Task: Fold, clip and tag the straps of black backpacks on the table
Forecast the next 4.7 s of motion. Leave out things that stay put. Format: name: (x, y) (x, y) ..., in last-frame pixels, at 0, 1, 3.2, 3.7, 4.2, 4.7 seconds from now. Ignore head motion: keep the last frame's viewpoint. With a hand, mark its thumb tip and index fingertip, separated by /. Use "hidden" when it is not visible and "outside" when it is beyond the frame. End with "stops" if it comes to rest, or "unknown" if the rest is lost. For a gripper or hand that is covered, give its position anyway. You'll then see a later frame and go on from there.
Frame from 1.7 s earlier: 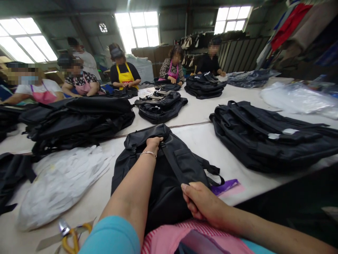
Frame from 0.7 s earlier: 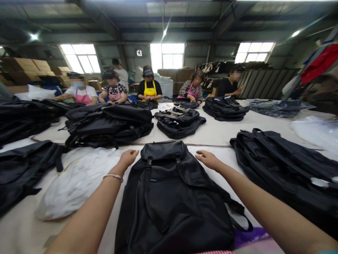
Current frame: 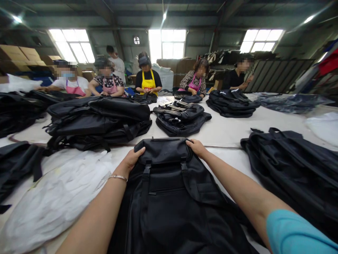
black backpack with buckled flap: (168, 201) (171, 197) (178, 218) (181, 224) (173, 209) (172, 207)
left hand: (146, 148)/(147, 149) (161, 158)/(159, 149) outside (158, 195)/(156, 185) outside outside
right hand: (187, 141)/(187, 145) (163, 157)/(164, 147) outside outside outside outside/(218, 249)

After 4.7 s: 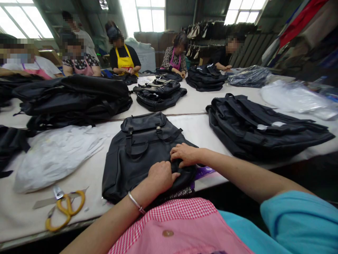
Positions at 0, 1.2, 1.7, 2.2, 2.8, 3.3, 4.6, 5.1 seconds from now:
black backpack with buckled flap: (147, 152) (145, 139) (146, 145) (145, 152) (144, 154) (145, 157) (146, 151) (147, 150)
right hand: (180, 168)/(173, 163) (184, 169)/(171, 158) (174, 163)/(172, 155) (181, 159)/(176, 155) (179, 164)/(171, 157) (179, 163)/(174, 157) (186, 161)/(175, 161) (186, 164)/(175, 164)

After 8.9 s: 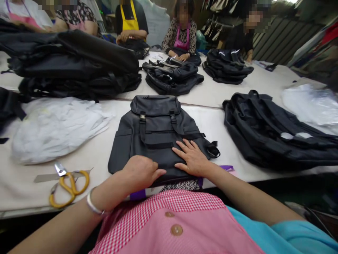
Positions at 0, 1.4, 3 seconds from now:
right hand: (175, 166)/(173, 149) (184, 165)/(176, 159) (187, 105)/(184, 101)

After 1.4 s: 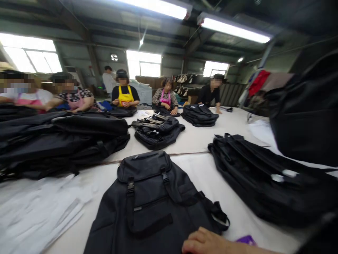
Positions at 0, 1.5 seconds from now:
right hand: outside (178, 161)/(175, 156)

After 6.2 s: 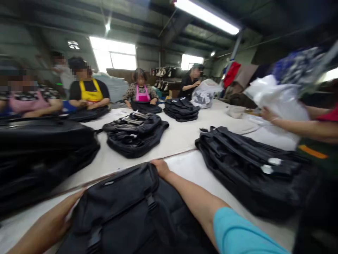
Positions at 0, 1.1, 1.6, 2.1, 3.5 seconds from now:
black backpack with buckled flap: (129, 233) (138, 190) (137, 189) (134, 229) (140, 253)
right hand: (152, 167)/(150, 165) (151, 166)/(151, 164) (151, 165)/(151, 164) (152, 166)/(148, 165) (143, 175)/(144, 164)

